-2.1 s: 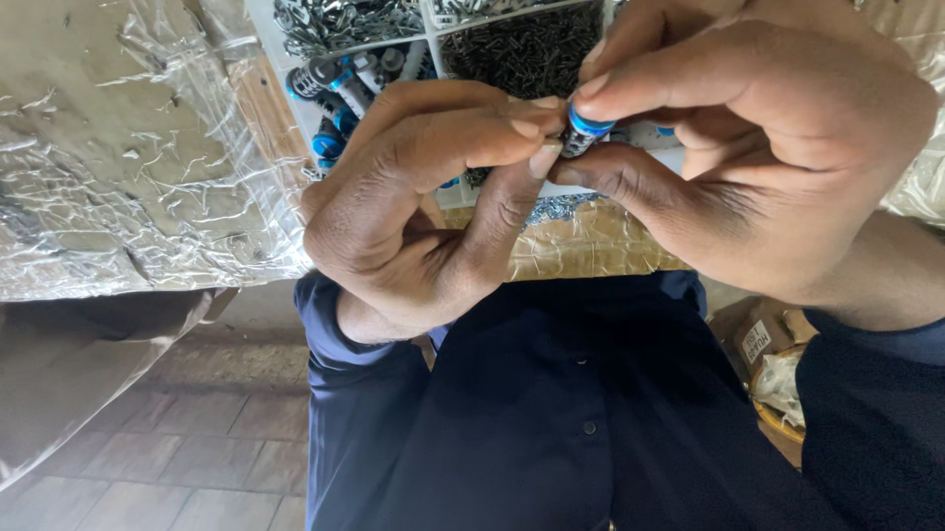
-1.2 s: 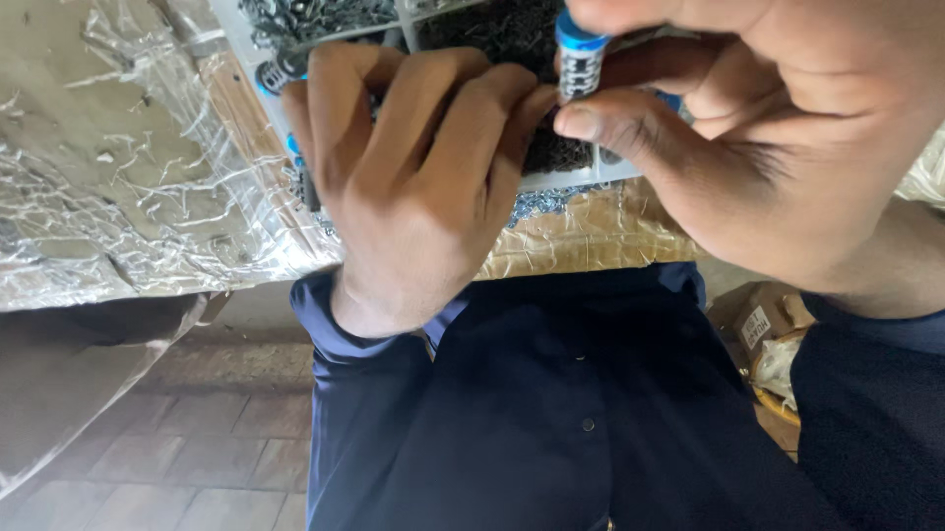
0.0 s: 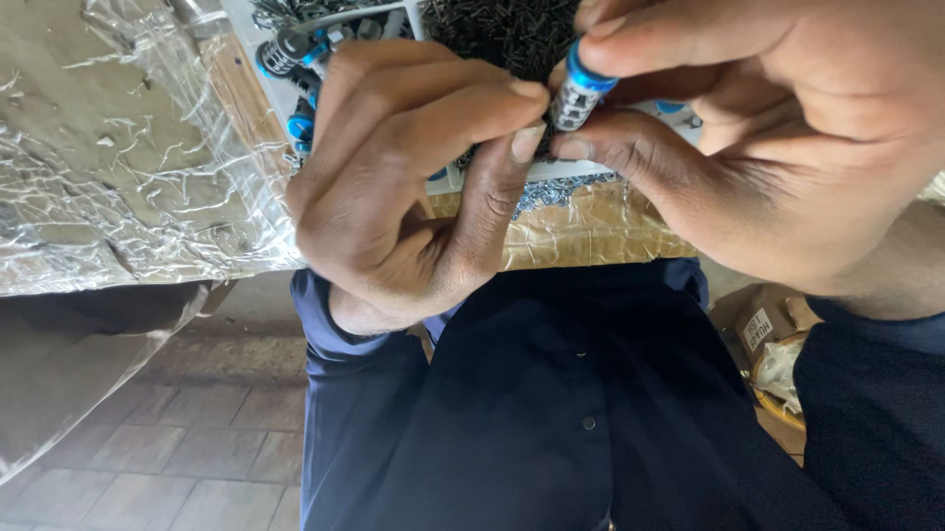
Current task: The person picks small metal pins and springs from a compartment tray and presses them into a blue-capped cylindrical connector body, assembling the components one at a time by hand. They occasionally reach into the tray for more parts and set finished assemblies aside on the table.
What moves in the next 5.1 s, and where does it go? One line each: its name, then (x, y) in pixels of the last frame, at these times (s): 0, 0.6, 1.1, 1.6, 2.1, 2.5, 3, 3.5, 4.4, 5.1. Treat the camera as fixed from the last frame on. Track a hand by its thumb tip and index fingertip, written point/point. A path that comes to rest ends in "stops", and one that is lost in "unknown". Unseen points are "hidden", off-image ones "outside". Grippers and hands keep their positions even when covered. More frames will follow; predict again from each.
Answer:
blue-capped slotted cylinder: (580, 91) (606, 53) (582, 108) (605, 32) (576, 114) (574, 104) (601, 36) (578, 116) (595, 47) (573, 103)
left hand: (532, 129)/(509, 112) (562, 76)/(528, 66) (544, 129)/(510, 131) (541, 83)/(528, 58) (513, 134)/(435, 104) (538, 143)/(429, 152) (542, 63)/(521, 54) (512, 130)/(459, 86) (520, 85)/(481, 76) (540, 133)/(473, 119)
right hand: (595, 127)/(617, 39) (618, 100)/(643, 17) (587, 137)/(611, 54) (635, 80)/(685, 43) (582, 140)/(607, 49) (586, 140)/(605, 60) (631, 109)/(665, 81) (581, 160)/(615, 72) (613, 92)/(633, 23) (582, 131)/(582, 66)

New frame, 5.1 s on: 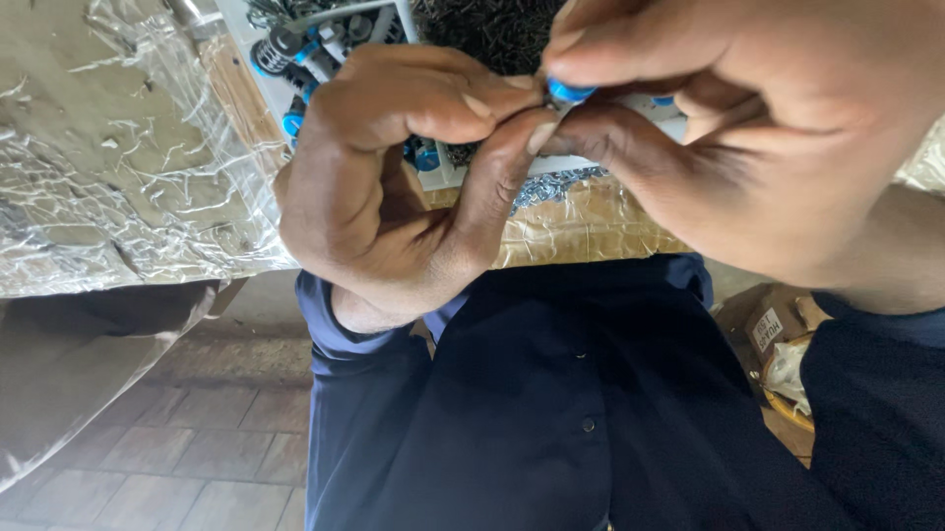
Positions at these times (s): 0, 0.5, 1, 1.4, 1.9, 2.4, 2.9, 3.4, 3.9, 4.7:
blue-capped slotted cylinder: (565, 96) (588, 26) (558, 96) (603, 33) (591, 44) (569, 100) outside (725, 275) (658, 274) (889, 155)
left hand: (533, 127)/(464, 113) (520, 72)/(497, 62) (541, 110)/(475, 82) (504, 70)/(508, 41) (532, 84)/(497, 73) (541, 105)/(494, 96) (506, 60)/(497, 49) (762, 174)/(801, 145) unknown
right hand: (576, 125)/(573, 58) (631, 106)/(653, 76) (573, 115)/(574, 62) (632, 78)/(680, 42) (606, 91)/(636, 9) (585, 113)/(594, 49) (570, 63)/outside (698, 290)/(743, 257) (647, 290)/(671, 261) (844, 172)/outside

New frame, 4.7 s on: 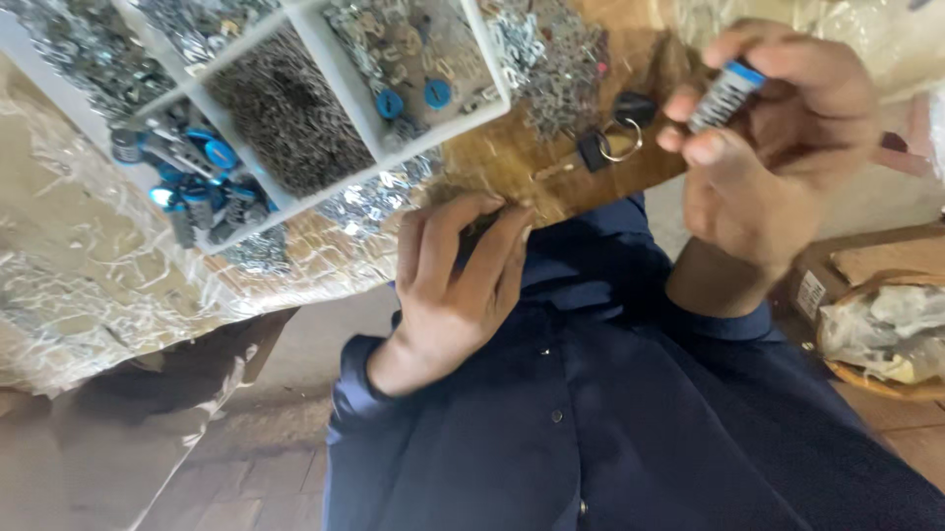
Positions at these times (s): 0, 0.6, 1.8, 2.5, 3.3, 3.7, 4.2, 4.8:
blue-capped slotted cylinder: (723, 97) (649, 242) (512, 322) (527, 286) (445, 333) (487, 306) (504, 292) (494, 291)
left hand: (517, 214)/(521, 191) (526, 231)/(507, 184) (504, 320)/(490, 301) (485, 294)/(465, 294) (422, 335)/(399, 315) (397, 286)/(374, 278) (488, 299)/(473, 294) (482, 294)/(468, 296)
right hand: (694, 123)/(761, 52) (639, 274)/(668, 219) (528, 328)/(509, 300) (541, 308)/(533, 259) (464, 363)/(439, 328) (499, 325)/(479, 286) (517, 310)/(500, 267) (508, 309)/(490, 268)

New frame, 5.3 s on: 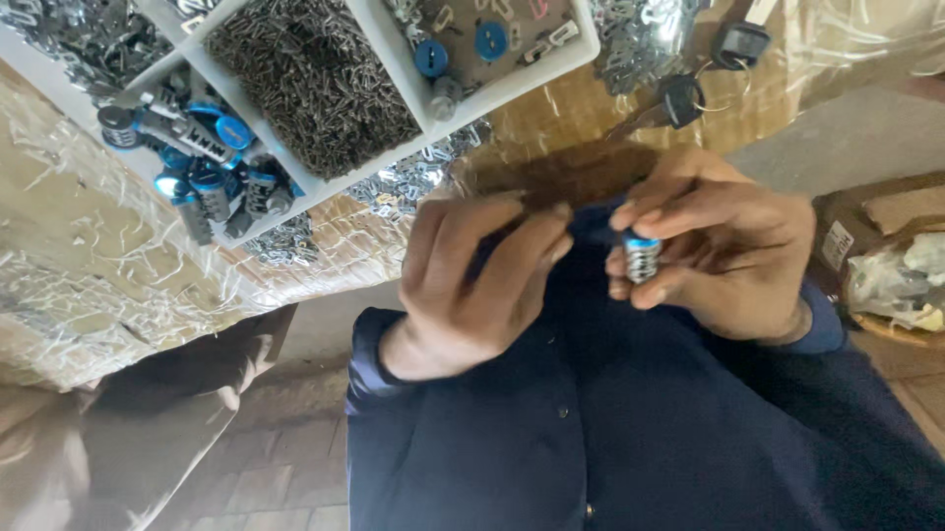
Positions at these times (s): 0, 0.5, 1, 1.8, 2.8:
blue-capped slotted cylinder: (641, 258) (673, 264) (572, 268) (496, 281) (523, 290)
left hand: (599, 235)/(574, 187) (553, 209)/(559, 166) (492, 267)/(483, 279) (462, 297)/(438, 306) (441, 245)/(366, 216)
right hand: (635, 282)/(633, 225) (667, 286)/(678, 233) (584, 294)/(575, 246) (509, 306)/(491, 257) (534, 315)/(510, 275)

